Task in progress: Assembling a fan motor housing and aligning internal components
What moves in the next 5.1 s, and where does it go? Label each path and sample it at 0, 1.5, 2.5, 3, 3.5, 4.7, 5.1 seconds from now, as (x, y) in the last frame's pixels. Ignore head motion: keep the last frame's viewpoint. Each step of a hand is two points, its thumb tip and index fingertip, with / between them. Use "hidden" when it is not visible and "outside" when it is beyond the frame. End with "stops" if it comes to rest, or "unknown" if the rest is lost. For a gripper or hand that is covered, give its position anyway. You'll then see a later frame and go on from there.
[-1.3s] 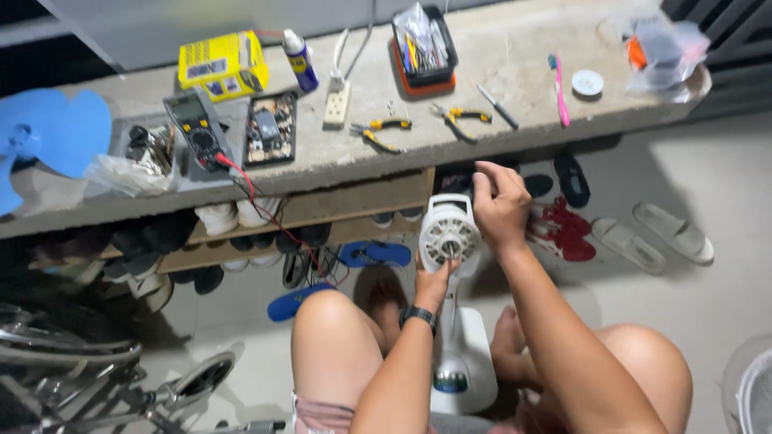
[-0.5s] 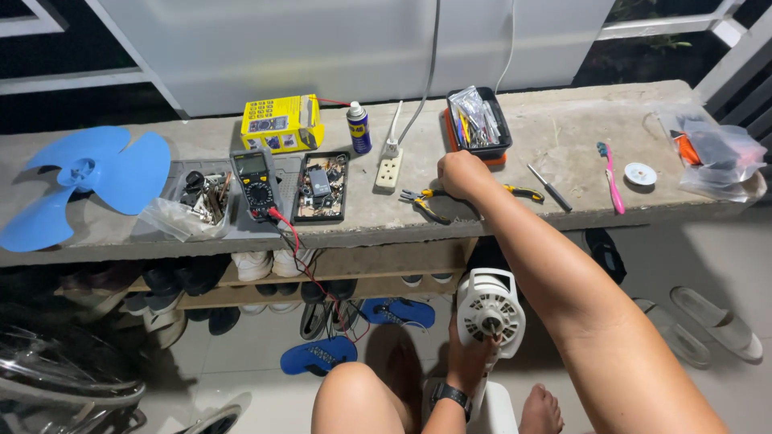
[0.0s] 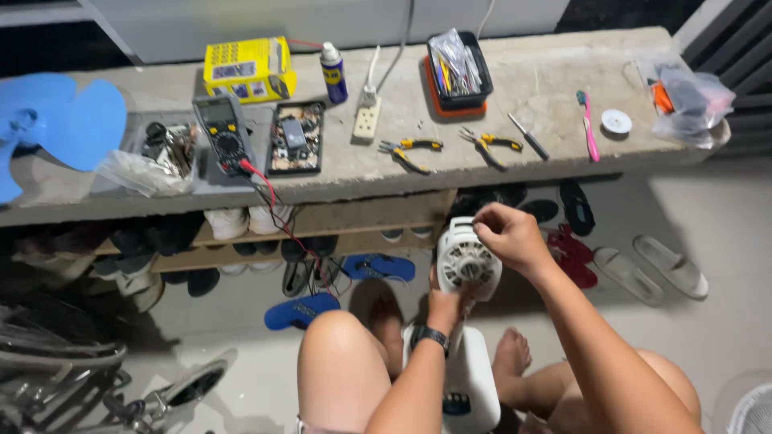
black-handled screwdriver: (528, 136) (528, 136) (528, 136) (528, 136) (521, 132) (497, 289) (499, 285)
right hand: (479, 226)/(474, 216) (472, 259)/(472, 258) (470, 252)/(471, 247) (484, 228)/(478, 221) (520, 137)/(523, 130) (503, 300)/(499, 281) (506, 296)/(500, 280)

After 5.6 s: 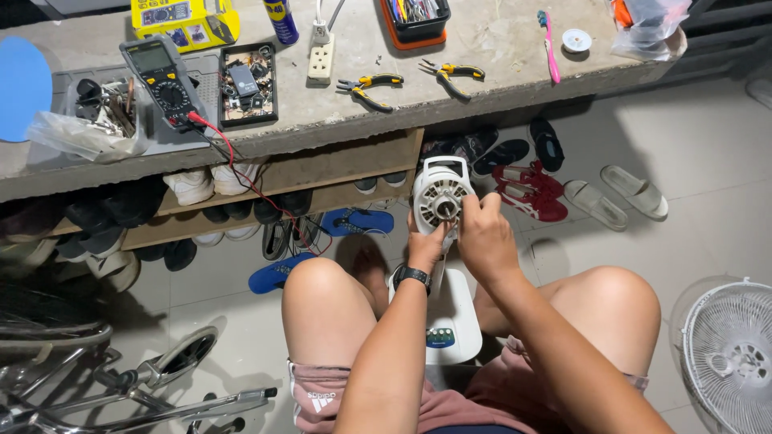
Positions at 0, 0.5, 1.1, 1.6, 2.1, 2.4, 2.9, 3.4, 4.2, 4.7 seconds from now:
right hand: (467, 215)/(467, 209) (450, 221)/(458, 223) (453, 211)/(467, 219) (454, 210)/(469, 218) (453, 209)/(471, 211) (452, 211)/(465, 218) (454, 206)/(470, 216) (445, 216)/(464, 211) (449, 209)/(466, 215) (447, 215)/(465, 212)

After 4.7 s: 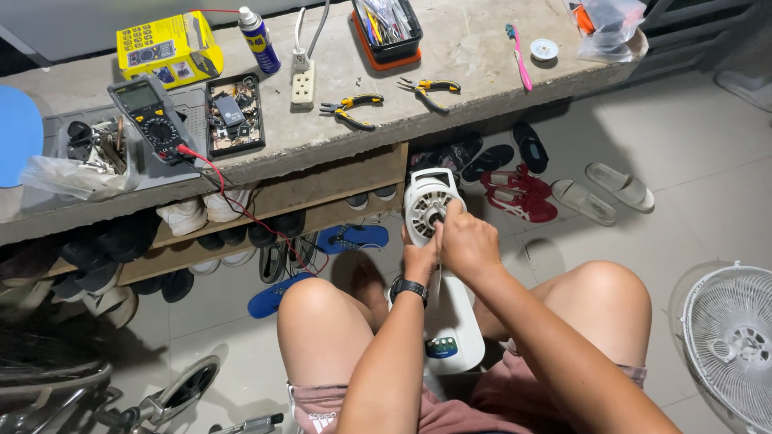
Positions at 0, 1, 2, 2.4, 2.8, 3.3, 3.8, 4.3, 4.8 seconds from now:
black-handled screwdriver: (442, 213) hidden (430, 154) (359, 69) (353, 77) (486, 183) (484, 217) (469, 217) (470, 223)
left hand: (443, 221)/(410, 217) (447, 226)/(411, 217) (443, 227)/(413, 213) (417, 227)/(428, 223) (442, 238)/(409, 219) (444, 233)/(418, 219) (447, 229)/(418, 219) (451, 230)/(424, 219) (451, 235)/(428, 223)
right hand: (437, 225)/(454, 221) (440, 217)/(444, 214) (440, 170)/(438, 157) (363, 79)/(358, 78) (359, 86)/(361, 81) (466, 195)/(469, 188) (472, 231)/(473, 224) (461, 225)/(459, 220) (462, 227)/(460, 222)

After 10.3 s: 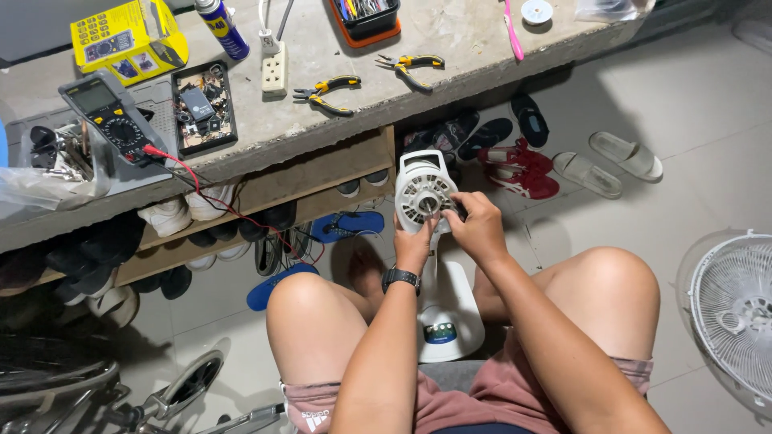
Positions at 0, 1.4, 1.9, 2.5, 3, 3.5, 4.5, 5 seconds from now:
white desk fan body with motor: (426, 204) (429, 205) (430, 204) (430, 205) (431, 206) (431, 204) (428, 219) (427, 253)
black-handled screwdriver: (456, 207) (461, 219) (463, 218) (460, 219) (462, 219) (465, 221) (486, 225) (466, 243)
left hand: (439, 212)/(404, 202) (442, 213)/(406, 202) (441, 212)/(405, 201) (444, 213)/(406, 201) (443, 213)/(408, 199) (442, 213)/(407, 200) (427, 222)/(405, 202) (387, 210)/(419, 207)
right hand: (445, 212)/(451, 197) (463, 229)/(466, 219) (465, 227)/(468, 217) (457, 224)/(465, 222) (463, 229)/(470, 223) (464, 230)/(472, 223) (461, 229)/(464, 229) (437, 261)/(439, 258)

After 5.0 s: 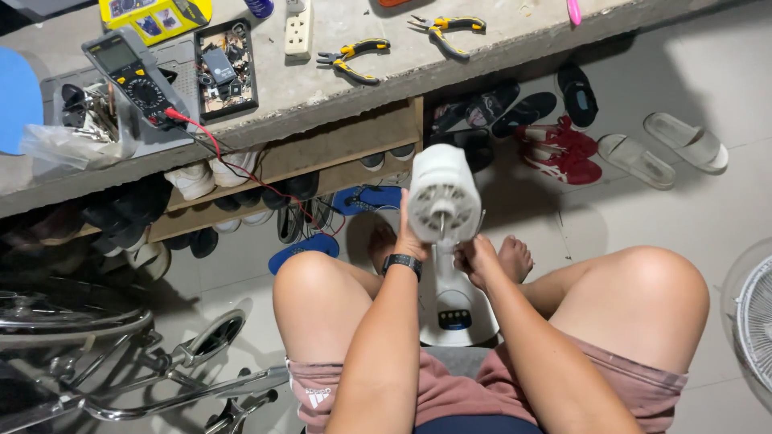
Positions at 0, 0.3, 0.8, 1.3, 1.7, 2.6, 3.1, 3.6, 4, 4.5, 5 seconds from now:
white desk fan body with motor: (445, 235) (447, 261) (442, 240) (460, 239) (480, 209) (463, 219) (462, 217) (470, 215) (474, 213) (475, 218) (429, 249)
white plastic motor cover: (442, 166) (449, 201) (439, 173) (420, 189) (419, 173) (392, 157) (443, 151) (423, 160) (365, 172) (339, 171) (335, 166)
black-handled screwdriver: (488, 227) (475, 238) (454, 254) hidden hidden hidden hidden hidden hidden hidden hidden
left hand: (405, 188)/(440, 186) (407, 185)/(436, 185) (404, 184)/(434, 184) (375, 192)/(401, 179) (367, 195)/(403, 155) (351, 175)/(388, 143) (386, 173)/(421, 145) (359, 179)/(403, 143) (318, 193)/(352, 176) (295, 203)/(335, 180) (296, 178)/(323, 176)
right hand: (455, 243)/(458, 240) (450, 241)/(449, 241) (445, 265)/(448, 249) (452, 226)/(462, 208) (463, 205)/(476, 178) (441, 207)/(453, 190) (450, 211)/(460, 199) (450, 210)/(465, 195) (469, 219)/(485, 195) (462, 227)/(467, 206) (435, 256)/(429, 238)

